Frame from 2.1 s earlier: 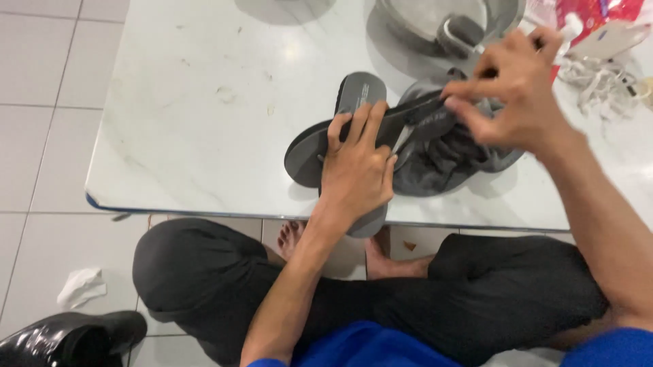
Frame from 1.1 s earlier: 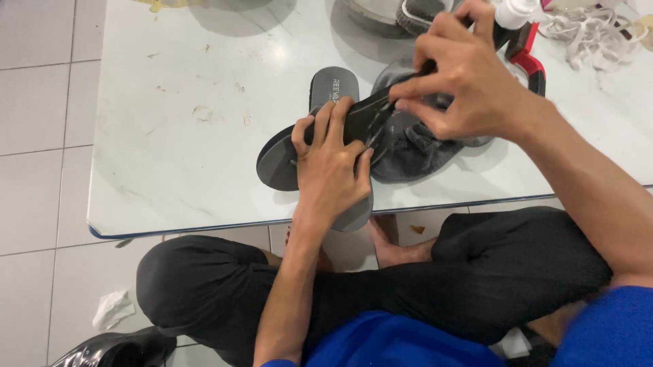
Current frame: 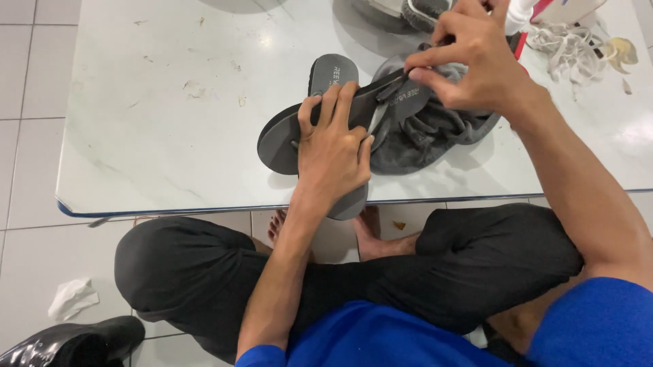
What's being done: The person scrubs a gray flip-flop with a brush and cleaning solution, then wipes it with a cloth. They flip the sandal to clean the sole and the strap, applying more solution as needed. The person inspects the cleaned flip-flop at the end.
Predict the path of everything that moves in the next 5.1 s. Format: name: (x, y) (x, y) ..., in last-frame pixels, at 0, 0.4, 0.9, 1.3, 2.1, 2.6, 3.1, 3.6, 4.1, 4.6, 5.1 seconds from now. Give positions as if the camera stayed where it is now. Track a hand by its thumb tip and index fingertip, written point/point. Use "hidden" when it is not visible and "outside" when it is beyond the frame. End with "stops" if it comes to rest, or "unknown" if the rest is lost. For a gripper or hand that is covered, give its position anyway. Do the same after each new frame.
gray flip-flop with black sole: (345, 118) (347, 118) (348, 119) (348, 120) (346, 121) (344, 122) (348, 115) (345, 109) (349, 103) (342, 114) (334, 122)
small black brush: (418, 67) (410, 86) (405, 89) (424, 69) (419, 74) (417, 69) (446, 36) (499, 13) (480, 72) (431, 94) (370, 101)
gray cloth: (431, 131) (431, 131) (431, 131) (431, 131) (431, 131) (431, 131) (431, 131) (431, 131) (431, 131) (416, 132) (410, 139)
left hand: (369, 144)/(358, 136) (367, 143)/(358, 136) (367, 144)/(358, 137) (368, 144)/(356, 138) (368, 146)/(358, 139) (365, 147)/(355, 139) (366, 143)/(360, 135) (372, 126)/(361, 131) (372, 119)/(361, 123) (367, 132)/(358, 137) (361, 134)/(356, 136)
right hand: (417, 74)/(411, 67) (409, 102)/(405, 98) (406, 105)/(402, 102) (424, 75)/(416, 70) (418, 82)/(411, 76) (423, 77)/(413, 69) (453, 40)/(445, 32) (473, 28)/(485, 18) (463, 103)/(471, 91) (391, 110)/(403, 95) (363, 110)/(368, 91)

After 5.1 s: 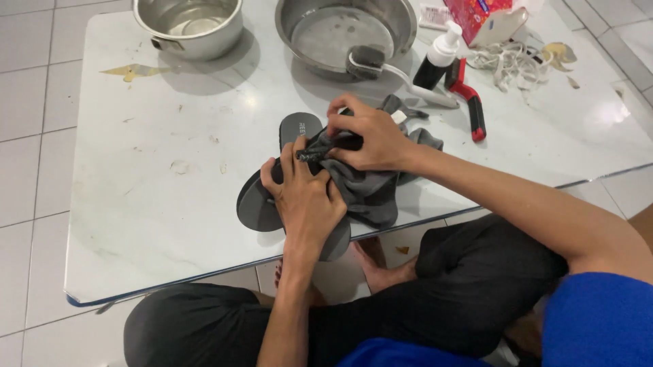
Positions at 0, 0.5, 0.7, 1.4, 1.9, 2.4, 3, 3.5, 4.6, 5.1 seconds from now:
gray flip-flop with black sole: (306, 171) (306, 167) (304, 169) (307, 165) (311, 159) (312, 161) (312, 161) (312, 163) (293, 160) (294, 161)
small black brush: (335, 145) (347, 112) (364, 115) (361, 130) (397, 46) (367, 62) (427, 93) (367, 163) (477, 35) (403, 98)
gray cloth: (372, 173) (383, 160) (384, 167) (369, 173) (379, 130) (379, 128) (386, 141) (380, 171) (405, 116) (390, 137)
left hand: (333, 176)/(330, 178) (334, 169)/(328, 176) (336, 170)/(329, 177) (336, 167)/(327, 172) (340, 167)/(331, 168) (343, 169)/(333, 169) (338, 170)/(325, 173) (343, 175)/(331, 177) (323, 168)/(303, 164) (332, 173)/(282, 138)
right hand: (331, 154)/(330, 137) (345, 122)/(341, 106) (347, 139)/(348, 126) (337, 143)/(339, 126) (367, 73)/(374, 81) (352, 80)/(356, 70) (394, 96)/(397, 99) (353, 166)/(351, 158) (448, 75)/(446, 65) (388, 112)/(390, 83)

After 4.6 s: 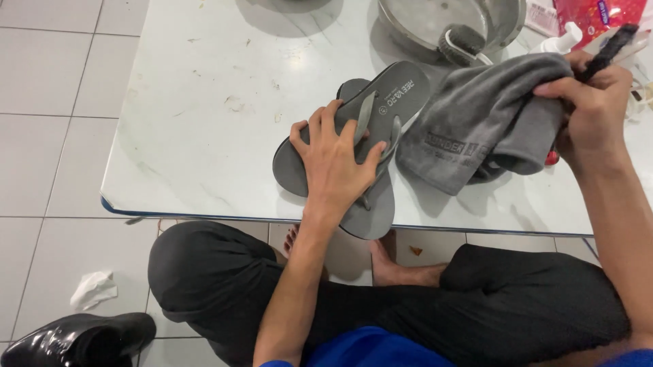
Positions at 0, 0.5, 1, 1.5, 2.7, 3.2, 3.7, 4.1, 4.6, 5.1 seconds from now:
gray flip-flop with black sole: (353, 131) (353, 132) (358, 136) (356, 137) (388, 117) (399, 116) (421, 144) (392, 138) (410, 137) (421, 137)
small black brush: (602, 56) (490, 101) (405, 111) (427, 121) (505, 118) (463, 126) (597, 62) (485, 109) (508, 95) (523, 116)
gray cloth: (485, 120) (463, 137) (433, 151) (456, 152) (473, 152) stops
left hand: (381, 148)/(362, 138) (385, 157)/(350, 103) (400, 161)/(364, 107) (392, 157)/(352, 98) (378, 142)/(359, 104) (369, 117)/(367, 97) (405, 152)/(396, 118) (376, 147)/(365, 129) (393, 149)/(378, 114) (399, 162)/(381, 121)
right hand: (547, 91)/(550, 79) (467, 111)/(482, 81) (398, 119)/(388, 106) (422, 135)/(414, 130) (427, 117)/(422, 97) (427, 130)/(436, 94) (553, 56)/(530, 72) (496, 115)/(488, 103) (457, 127)/(469, 117) (461, 143)/(482, 125)

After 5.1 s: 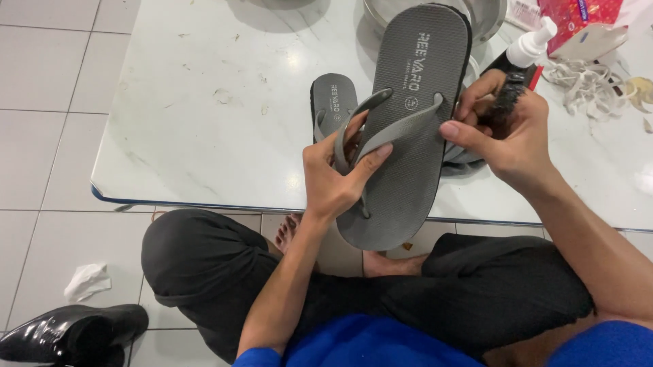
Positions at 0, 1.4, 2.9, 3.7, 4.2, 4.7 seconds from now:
gray flip-flop with black sole: (408, 127) (441, 98) (391, 97) (407, 102) (422, 99) (420, 107)
small black brush: (504, 104) (553, 66) (500, 78) (504, 81) (542, 72) (540, 86)
left hand: (387, 152)/(369, 113) (403, 198)/(363, 102) (365, 136)/(346, 99) (361, 117)/(363, 126) (378, 134)/(370, 124) (377, 132)/(362, 146)
right hand: (447, 132)/(466, 114) (502, 71)/(509, 49) (459, 86)/(460, 91) (462, 90)/(467, 88) (493, 77)/(501, 80) (489, 84)/(502, 79)

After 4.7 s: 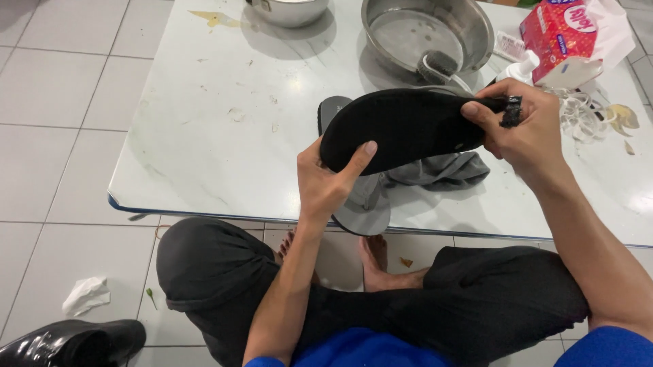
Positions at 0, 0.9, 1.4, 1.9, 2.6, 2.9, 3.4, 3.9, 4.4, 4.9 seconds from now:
gray flip-flop with black sole: (408, 127) (383, 133) (349, 103) (348, 100) (350, 112) (351, 114) (352, 111) (361, 110) (355, 107) (356, 121)
small black brush: (510, 112) (493, 119) (468, 113) (461, 116) (457, 132) (456, 132) (444, 133) (442, 140) (432, 138) (429, 139)
left hand: (370, 148)/(357, 161) (331, 127)/(330, 115) (353, 145)/(322, 104) (349, 143)/(313, 107) (325, 136)/(299, 100) (325, 137)/(298, 100) (341, 143)/(294, 101) (348, 151)/(302, 100) (342, 146)/(301, 97) (331, 119)/(308, 93)
right hand: (467, 110)/(478, 106) (451, 134)/(448, 124) (425, 124)/(429, 120) (416, 128)/(418, 131) (421, 151)/(412, 141) (420, 150)/(410, 140) (417, 154)/(409, 140) (419, 161)/(419, 150) (416, 157)/(413, 143) (414, 151)/(411, 150)

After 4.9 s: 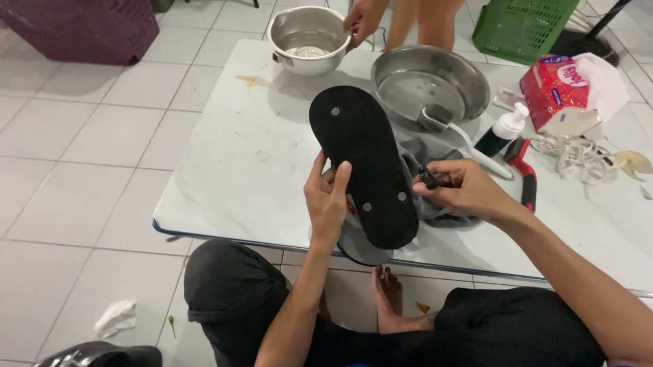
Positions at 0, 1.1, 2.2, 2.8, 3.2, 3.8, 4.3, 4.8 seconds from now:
gray flip-flop with black sole: (367, 166) (377, 176) (365, 154) (325, 152) (335, 157) (368, 162) (375, 167) (368, 173)
small black brush: (434, 180) (426, 169) (425, 151) (423, 166) (437, 152) (443, 144) (446, 148) (438, 159)
left hand: (346, 165)/(327, 144) (361, 184)/(345, 151) (324, 174)/(363, 157) (289, 152)/(340, 153) (302, 165)/(350, 152) (331, 171)/(361, 168) (340, 181)/(359, 173) (332, 182)/(362, 174)
right hand: (420, 191)/(418, 190) (415, 179)/(420, 182) (395, 162)/(390, 154) (417, 174)/(413, 157) (422, 160)/(420, 154) (415, 143)/(397, 139) (413, 153)/(401, 154) (408, 166)/(402, 162)

